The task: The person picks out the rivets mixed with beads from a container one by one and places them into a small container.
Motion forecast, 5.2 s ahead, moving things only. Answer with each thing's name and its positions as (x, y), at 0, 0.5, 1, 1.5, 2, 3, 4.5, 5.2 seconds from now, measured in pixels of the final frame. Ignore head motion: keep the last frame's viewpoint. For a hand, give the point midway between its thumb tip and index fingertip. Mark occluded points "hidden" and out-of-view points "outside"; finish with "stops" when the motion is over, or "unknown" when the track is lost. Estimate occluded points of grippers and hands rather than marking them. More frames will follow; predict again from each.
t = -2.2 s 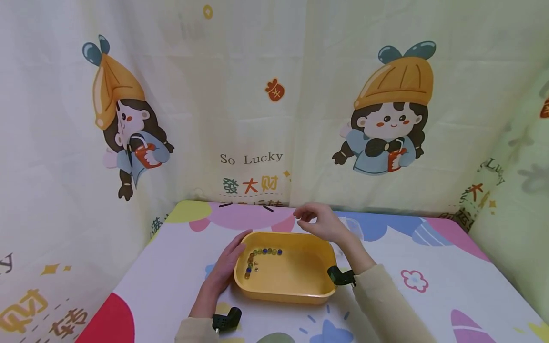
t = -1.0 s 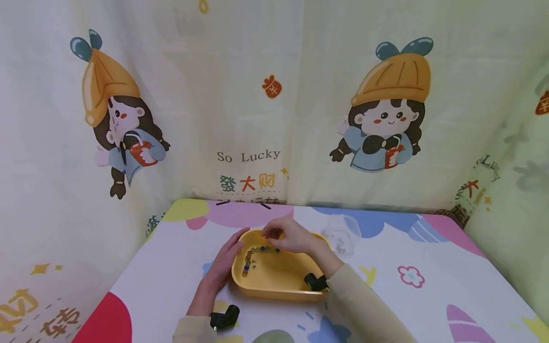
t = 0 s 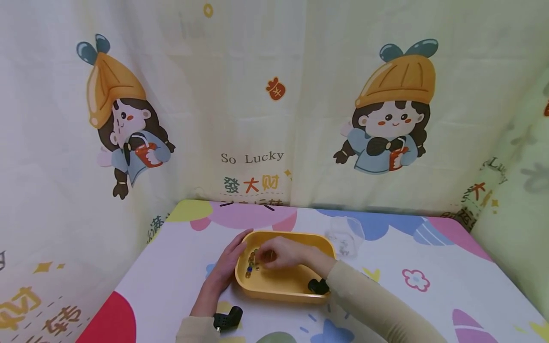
small metal rivet: (257, 268) (257, 267) (257, 269) hidden hidden (266, 249) (288, 229) (307, 224)
right hand: (259, 268) (259, 272) (259, 277) (263, 276) (265, 272) (269, 253) (290, 234) (309, 230)

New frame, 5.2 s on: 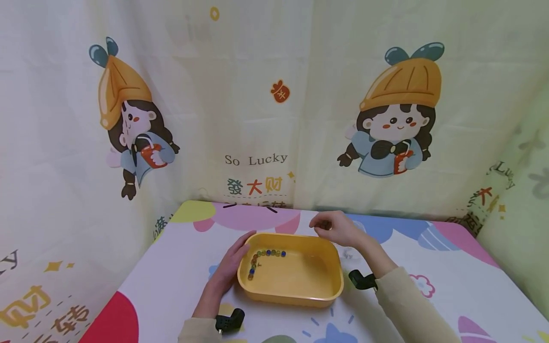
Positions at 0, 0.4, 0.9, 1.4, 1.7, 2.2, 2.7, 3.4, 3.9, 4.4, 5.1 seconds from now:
small metal rivet: (311, 227) (325, 223) (336, 221) (341, 224) (341, 225) hidden hidden hidden hidden hidden hidden
right hand: (312, 232) (327, 228) (339, 226) (344, 229) (345, 230) (345, 228) (333, 225) (312, 221) (288, 225) (277, 231) (271, 240)

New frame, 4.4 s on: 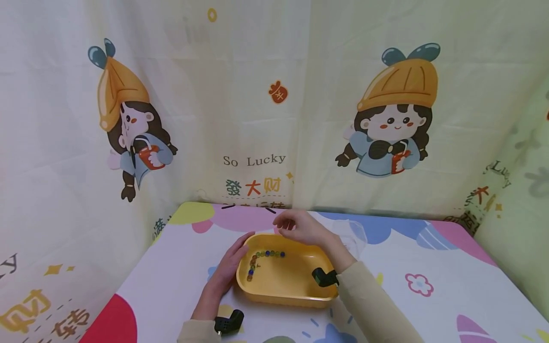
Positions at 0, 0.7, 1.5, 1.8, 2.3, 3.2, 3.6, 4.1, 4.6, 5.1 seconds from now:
small metal rivet: (258, 266) (258, 266) (258, 266) (258, 266) (258, 266) (259, 267) (260, 266) (261, 263) (262, 259) (263, 255)
right hand: (275, 231) (270, 240) (266, 249) (264, 255) (259, 264) (260, 274) (262, 273) (265, 269) (266, 262) (266, 257)

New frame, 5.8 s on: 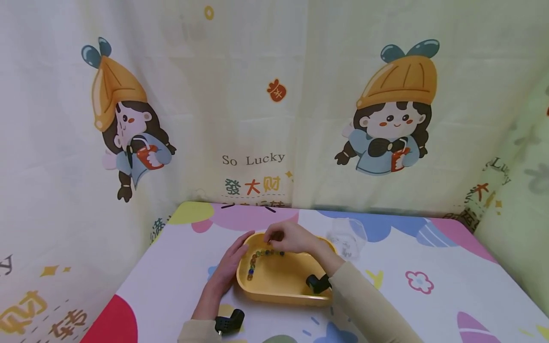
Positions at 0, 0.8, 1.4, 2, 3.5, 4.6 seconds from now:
small metal rivet: (266, 242) (288, 234) (303, 234) (317, 232) (341, 226) hidden
right hand: (267, 246) (290, 239) (306, 238) (319, 238) (344, 231) (345, 227)

